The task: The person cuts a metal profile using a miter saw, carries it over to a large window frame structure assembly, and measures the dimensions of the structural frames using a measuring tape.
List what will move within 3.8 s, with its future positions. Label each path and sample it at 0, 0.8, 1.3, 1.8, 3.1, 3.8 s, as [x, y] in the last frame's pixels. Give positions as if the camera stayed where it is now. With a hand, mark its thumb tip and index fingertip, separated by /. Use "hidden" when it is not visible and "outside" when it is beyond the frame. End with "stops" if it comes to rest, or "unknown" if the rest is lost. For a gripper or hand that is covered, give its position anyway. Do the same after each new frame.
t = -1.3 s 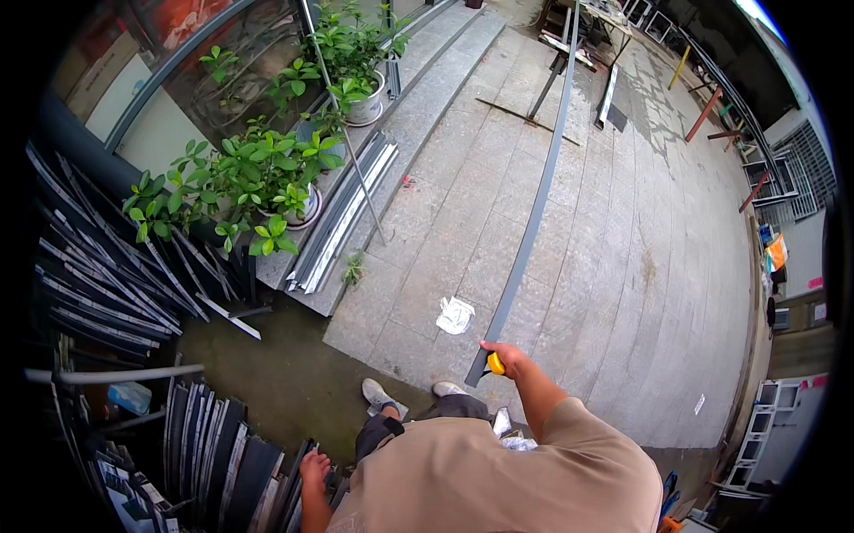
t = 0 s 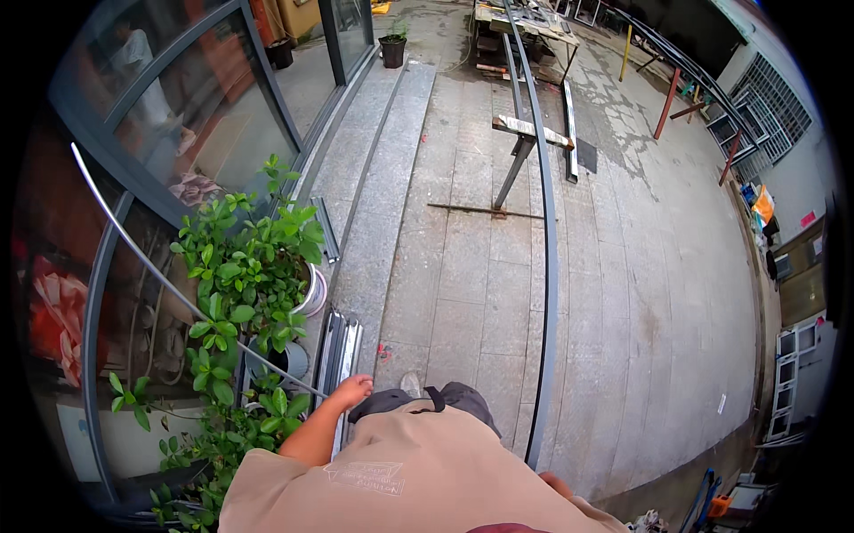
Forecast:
long gray metal profile: [550, 220] [494, 40] [494, 40] hidden hidden hidden
yellow tape measure: hidden [433, 125] [388, 75] [360, 47] [144, 41] [124, 46]
clear plastic curtain strip: hidden hidden [159, 100] [159, 100] [102, 123] [79, 146]
clear plastic curtain strip: hidden hidden [183, 82] [183, 82] [136, 85] [170, 79]
left hand: [369, 385]/[371, 382] [351, 285]/[355, 291] [315, 99]/[315, 103] [285, 79]/[286, 84] [132, 41]/[128, 43] unknown
right hand: [516, 482]/[528, 484] [413, 120]/[423, 122] [460, 131]/[476, 136] [348, 50]/[352, 53] [136, 41]/[133, 45] [118, 50]/[117, 51]

